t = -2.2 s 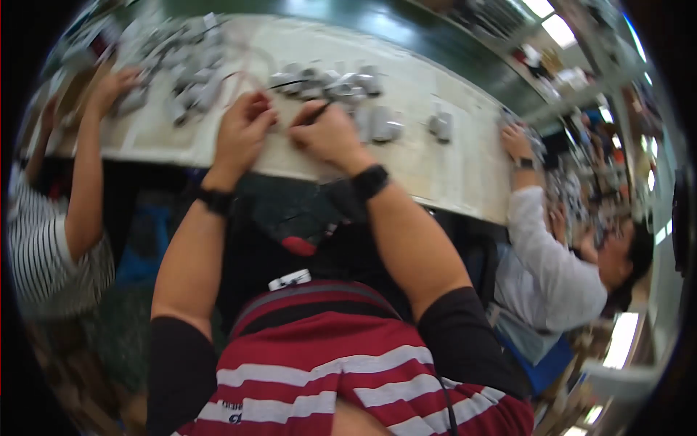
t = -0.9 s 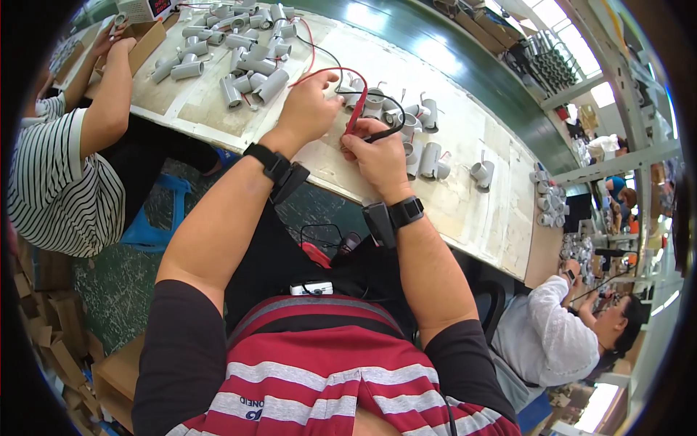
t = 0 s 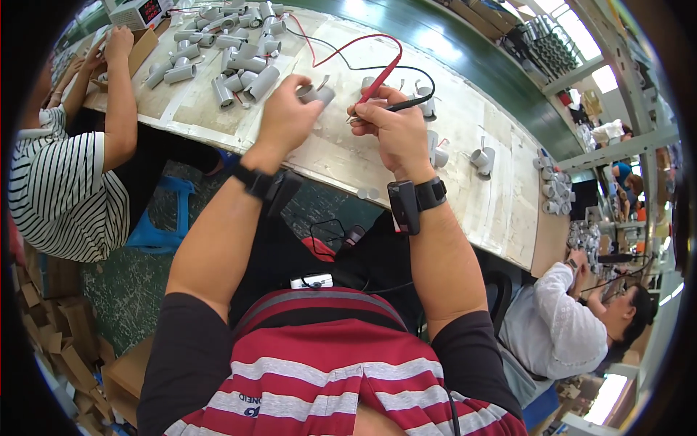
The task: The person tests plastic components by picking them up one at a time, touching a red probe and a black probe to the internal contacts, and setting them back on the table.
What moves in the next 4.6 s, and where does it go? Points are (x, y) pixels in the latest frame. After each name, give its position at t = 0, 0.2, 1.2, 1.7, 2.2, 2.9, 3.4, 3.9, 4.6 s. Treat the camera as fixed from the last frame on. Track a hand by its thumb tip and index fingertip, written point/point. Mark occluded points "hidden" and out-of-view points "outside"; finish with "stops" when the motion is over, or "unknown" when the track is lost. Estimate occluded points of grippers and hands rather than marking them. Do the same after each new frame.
red test probe: (377, 84) (361, 95) (336, 108) (336, 105) (338, 104) (334, 108) (333, 108) (397, 46) (378, 95)
black test probe: (405, 105) (389, 114) (365, 123) (363, 125) (365, 124) (363, 125) (361, 126) (425, 71) (403, 121)
gray plastic tubular component: (315, 96) (295, 141) (300, 150) (297, 146) (298, 146) (298, 148) (295, 147) (295, 119) (295, 82)
gray plastic tubular component: hidden hidden (372, 92) (372, 92) (372, 92) (372, 92) (372, 92) (372, 92) (314, 151)
left hand: (320, 101)/(307, 83) (294, 140)/(291, 124) (300, 146)/(300, 133) (301, 143)/(292, 119) (301, 143)/(292, 122) (300, 146)/(291, 125) (298, 148)/(290, 124) (327, 92)/(331, 66) (306, 129)/(318, 134)
right hand: (360, 103)/(362, 92) (345, 114)/(347, 102) (325, 132)/(330, 118) (323, 131)/(327, 119) (325, 131)/(326, 121) (322, 133)/(324, 124) (322, 133)/(324, 124) (378, 74)/(382, 63) (361, 115)/(363, 103)

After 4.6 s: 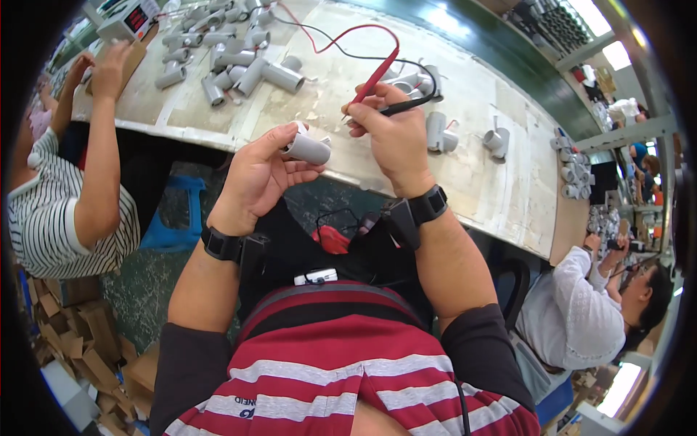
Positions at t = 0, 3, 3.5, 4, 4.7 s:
red test probe: (372, 81) hidden (330, 107) (369, 66) (413, 29)
black test probe: (403, 107) hidden (360, 130) (401, 95) (446, 49)
gray plastic tubular component: (307, 147) hidden (295, 160) (210, 103) (188, 68)

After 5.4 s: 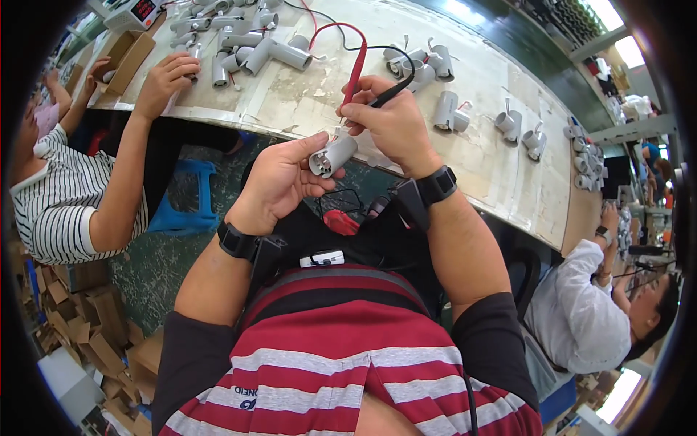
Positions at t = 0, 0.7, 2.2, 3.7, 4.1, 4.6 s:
red test probe: (354, 78) (341, 83) (354, 84) (294, 87) (388, 89) (409, 86)
black test probe: (390, 94) (376, 97) (386, 102) (318, 99) (406, 102) (432, 105)
gray plastic tubular component: (332, 156) (328, 153) (331, 160) (289, 156) (295, 129) (196, 53)
left hand: (319, 133)/(336, 149) (312, 130)/(331, 146) (320, 146)/(327, 152) (281, 146)/(285, 138) (282, 129)/(274, 113) (202, 50)/(185, 51)
right hand: (346, 105)/(344, 91) (337, 113)/(336, 99) (343, 110)/(343, 97) (316, 109)/(310, 100) (361, 105)/(363, 97) (389, 107)/(391, 97)

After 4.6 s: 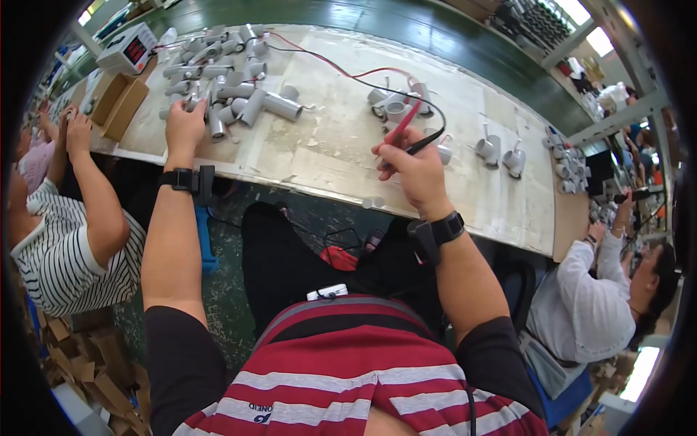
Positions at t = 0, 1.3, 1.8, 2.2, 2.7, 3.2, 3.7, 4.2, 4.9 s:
red test probe: (400, 128) (389, 138) (373, 122) (333, 126) (326, 126) (320, 123) (325, 126) (315, 128) (319, 127)
black test probe: (421, 144) (404, 150) (396, 138) (358, 138) (350, 137) (345, 128) (350, 136) (341, 137) (343, 137)
gray plastic tubular component: (395, 112) (341, 140) (298, 190) (297, 200) (294, 199) (293, 196) (293, 194) (287, 186) (279, 177)
left hand: (202, 98)/(185, 98) (340, 152)/(342, 124) (305, 178)/(302, 161) (307, 183)/(310, 180) (307, 183)/(310, 179) (306, 184)/(311, 177) (305, 181)/(312, 174) (301, 182)/(297, 163) (303, 182)/(286, 156)
right hand: (382, 149)/(384, 140) (372, 159)/(375, 153) (352, 146)/(352, 145) (316, 152)/(318, 146) (310, 153)/(311, 147) stops

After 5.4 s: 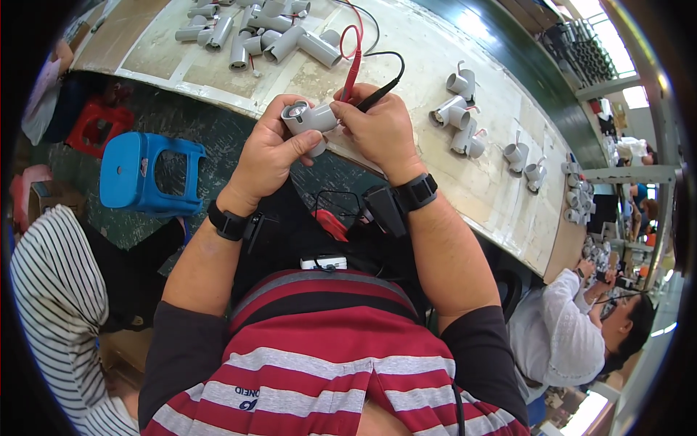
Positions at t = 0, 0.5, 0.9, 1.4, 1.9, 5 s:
red test probe: (351, 78) (359, 83) (440, 73) (488, 33) (469, 55) (360, 89)
black test probe: (376, 97) (383, 102) (452, 98) (510, 48) (490, 76) (386, 109)
gray plastic tubular component: (310, 120) (310, 118) (194, 77) (188, 51) stops
gray plastic tubular component: (451, 112) (451, 112) (451, 112) (451, 112) (400, 121) (307, 153)
left hand: (318, 132)/(312, 107) (321, 127)/(313, 106) (203, 64)/(201, 68) (346, 88)/(335, 60) (408, 127)/(410, 117) (321, 162)/(292, 127)
right hand: (336, 104)/(337, 103) (341, 107)/(342, 104) (410, 84)/(406, 80) (470, 53)/(468, 56) (446, 75)/(443, 75) (343, 120)/(346, 121)

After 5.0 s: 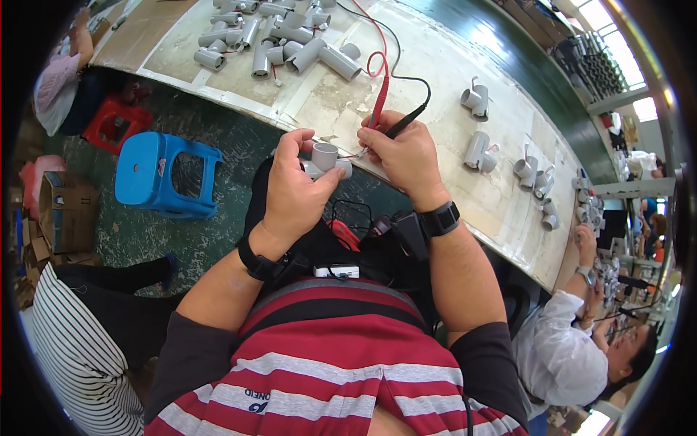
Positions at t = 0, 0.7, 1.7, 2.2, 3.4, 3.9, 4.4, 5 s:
red test probe: (379, 104) (482, 60) (429, 102) (406, 112) (381, 108) stops
black test probe: (403, 123) (505, 79) (451, 120) (426, 131) (406, 123) stops
gray plastic tubular component: (326, 162) (317, 74) stops
gray plastic tubular component: (479, 154) (479, 154) (357, 167) (349, 164) (347, 157) stops
left hand: (339, 172)/(313, 137) (329, 78)/(313, 53) (345, 145)/(364, 142) (330, 150)/(350, 142) (325, 132)/(350, 143) (321, 128)/(351, 142) unknown
right hand: (362, 132)/(364, 134) (462, 78)/(460, 80) (409, 113)/(404, 111) (382, 132)/(379, 129) (368, 135)/(368, 130) stops

